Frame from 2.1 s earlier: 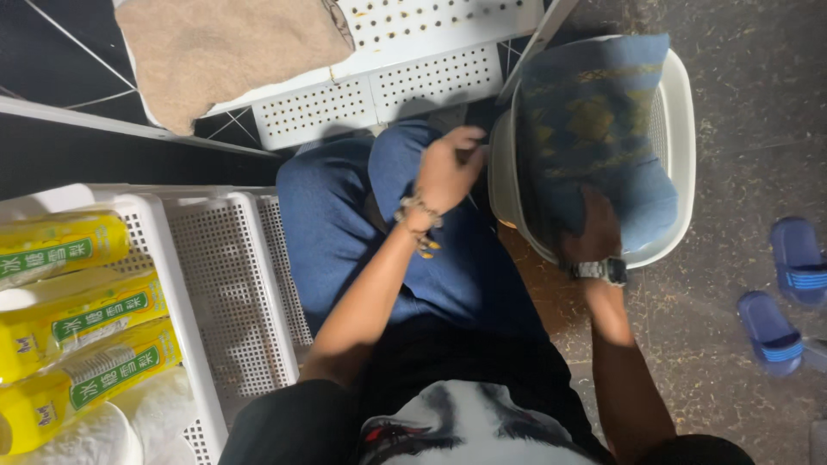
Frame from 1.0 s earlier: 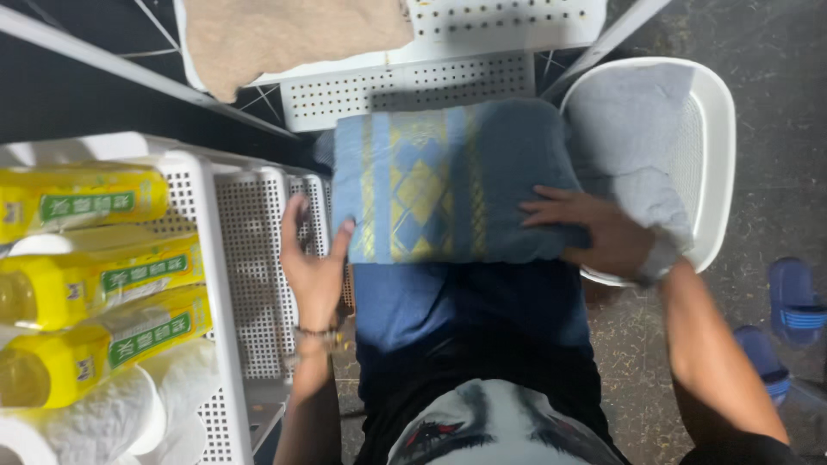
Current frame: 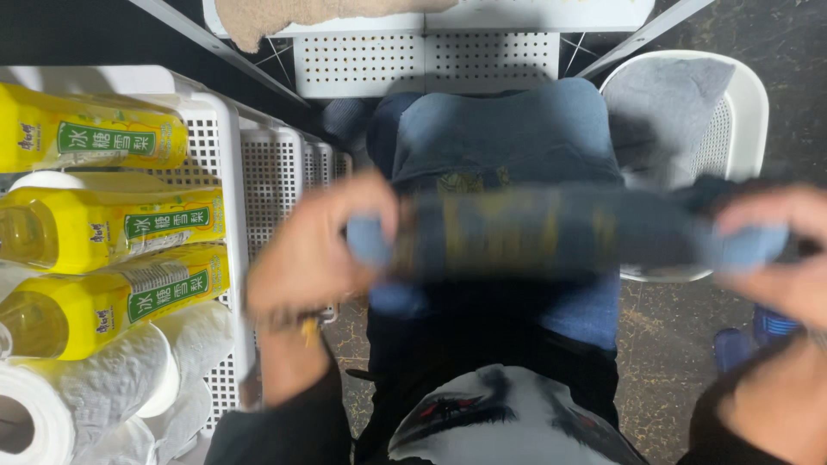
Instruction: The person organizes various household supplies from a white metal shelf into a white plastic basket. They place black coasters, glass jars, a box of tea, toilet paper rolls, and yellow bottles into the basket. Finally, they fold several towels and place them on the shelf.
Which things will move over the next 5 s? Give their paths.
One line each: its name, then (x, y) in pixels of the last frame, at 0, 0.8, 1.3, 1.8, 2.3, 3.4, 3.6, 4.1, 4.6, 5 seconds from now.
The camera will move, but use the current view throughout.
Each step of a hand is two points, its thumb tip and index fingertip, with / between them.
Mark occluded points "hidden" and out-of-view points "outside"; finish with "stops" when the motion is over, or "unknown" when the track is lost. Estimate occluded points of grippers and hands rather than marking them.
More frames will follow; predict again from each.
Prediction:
blue towel with gold diamond pattern: (530, 213) (498, 182) (470, 81) outside hidden outside stops
plain gray towel: (665, 116) (665, 116) (665, 116) (665, 116) (665, 116) (686, 157) (697, 162) (825, 112) (464, 196) (465, 176)
left hand: (399, 265)/(394, 242) (430, 161)/(357, 139) (380, 105)/(338, 61) outside (413, 159)/(413, 142) (658, 151)/(643, 132) (631, 109)/(589, 120) (572, 145)/(544, 100) (390, 189)/(355, 152) (389, 138)/(362, 119)
right hand: (707, 262)/(714, 230) (572, 159)/(625, 121) (582, 101)/(611, 51) outside (674, 159)/(690, 140) (571, 240)/(620, 201) (605, 239)/(640, 206) (746, 263)/(743, 239) (529, 187)/(527, 139) (537, 133)/(541, 81)

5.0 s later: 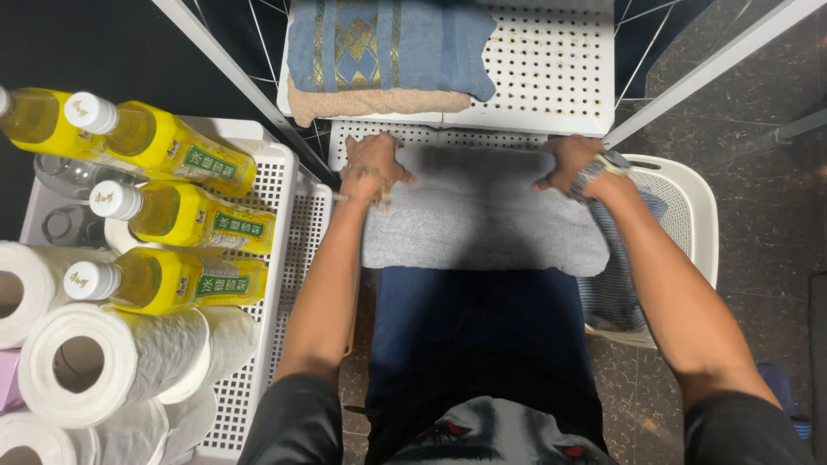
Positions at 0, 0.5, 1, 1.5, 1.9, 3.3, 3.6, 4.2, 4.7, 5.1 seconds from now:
plain gray towel: (481, 209) (501, 300) (471, 223) (480, 233) (474, 220) (540, 83) (552, 68) (609, 76) stops
blue-gray striped towel: (610, 284) (610, 284) (610, 284) (610, 284) (610, 284) (610, 284) (610, 284) (627, 282) (630, 281) (626, 233)
left hand: (417, 190)/(396, 175) (378, 386)/(384, 352) (396, 188)/(363, 182) (411, 266)/(379, 241) (403, 242)/(382, 207) (495, 117)/(488, 73) (494, 103)/(491, 70) (624, 253)/(606, 243) (607, 245)/(602, 256) (618, 241)/(603, 219)
right hand: (536, 199)/(538, 161) (639, 392)/(625, 354) (547, 199)/(576, 172) (553, 259)/(581, 220) (569, 233)/(581, 200) (574, 91)/(585, 77) (560, 118)/(579, 95) (576, 306)/(601, 282) (606, 316)/(621, 309) (659, 291)/(644, 290)

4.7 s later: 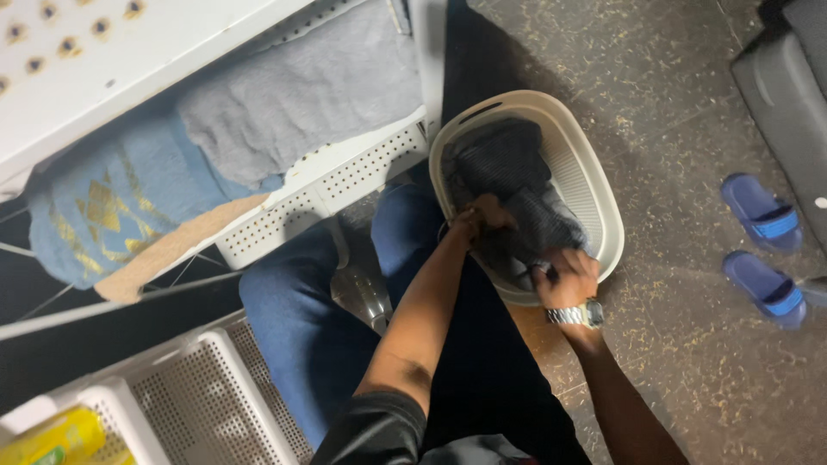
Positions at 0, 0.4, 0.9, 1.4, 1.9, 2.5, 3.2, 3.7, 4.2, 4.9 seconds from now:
blue-gray striped towel: (536, 230) (497, 198) (381, 241) (233, 108) (269, 121) (289, 112) (266, 119) stops
blue-gray striped towel: (501, 158) (501, 158) (501, 158) (501, 158) (501, 158) (501, 158) (511, 165) (523, 193) (500, 173) (354, 61)
left hand: (498, 204)/(497, 222) (485, 224)/(465, 202) (367, 278)/(340, 254) (205, 168)/(166, 134) (260, 115)/(247, 110) (269, 125)/(232, 103) (514, 193)/(473, 142) (493, 185)/(485, 189) (477, 202)/(461, 179) (333, 84)/(306, 54)
right hand: (534, 275)/(543, 261) (558, 237)/(553, 230) (406, 249)/(424, 201) (271, 109)/(285, 8) (247, 112)/(245, 72) (342, 167)/(336, 140) (488, 230)/(492, 215) (508, 220)/(537, 212) (507, 221)/(539, 191) (346, 69)/(359, 0)

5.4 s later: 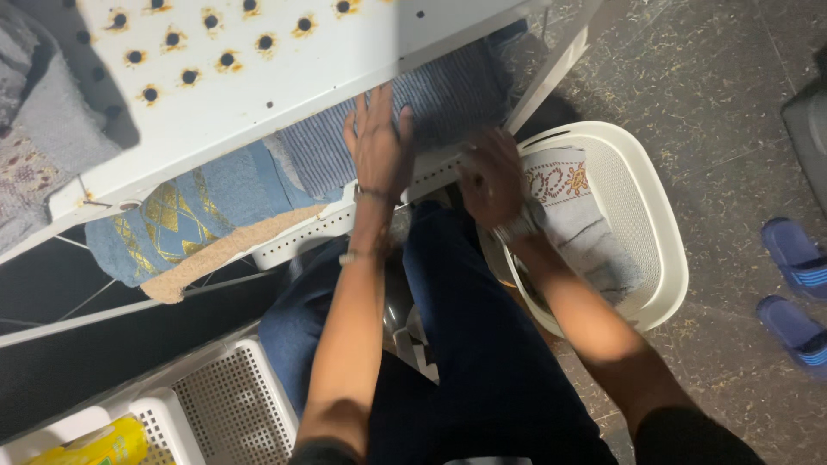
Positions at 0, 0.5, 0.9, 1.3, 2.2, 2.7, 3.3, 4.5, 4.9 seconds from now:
gray towel with red and gold embroidery: (575, 222) (592, 223) (597, 225) (628, 248) (416, 321) (456, 450) (418, 333) (361, 105) (388, 119)
left hand: (411, 119)/(397, 92) (585, 202)/(565, 174) (545, 199)/(514, 204) (548, 222)/(489, 192) (363, 315)/(322, 260) outside (318, 315)/(292, 314) (275, 132)/(233, 110) (308, 144)/(282, 124)
right hand: (461, 170)/(461, 151) (541, 284)/(555, 246) (574, 281)/(578, 250) (685, 308)/(684, 275) (459, 264)/(459, 214) (661, 460)/(626, 422) (476, 252)/(495, 216) (461, 52)/(471, 23) (424, 61)/(458, 79)

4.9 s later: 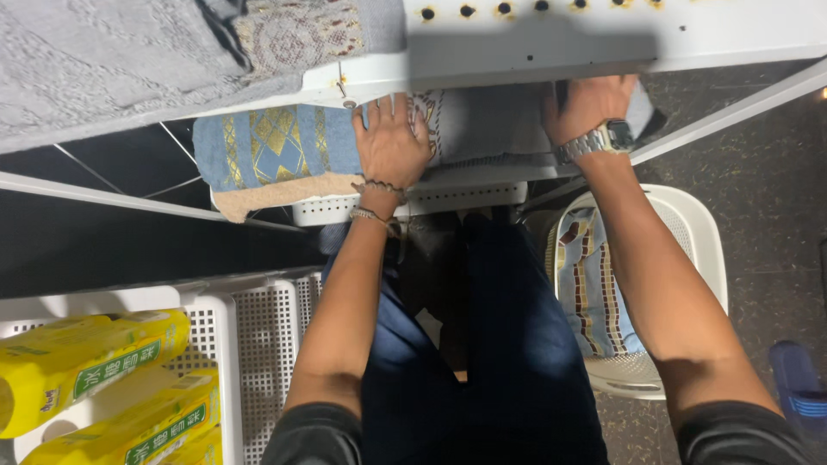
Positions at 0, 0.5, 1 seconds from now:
gray towel with red and gold embroidery: (498, 125) (509, 122) (473, 114)
left hand: (423, 122)/(405, 97) (428, 127)/(390, 90) (596, 278)/(588, 263)
right hand: (549, 86)/(571, 112) (541, 193)/(547, 157) (556, 286)/(567, 271)

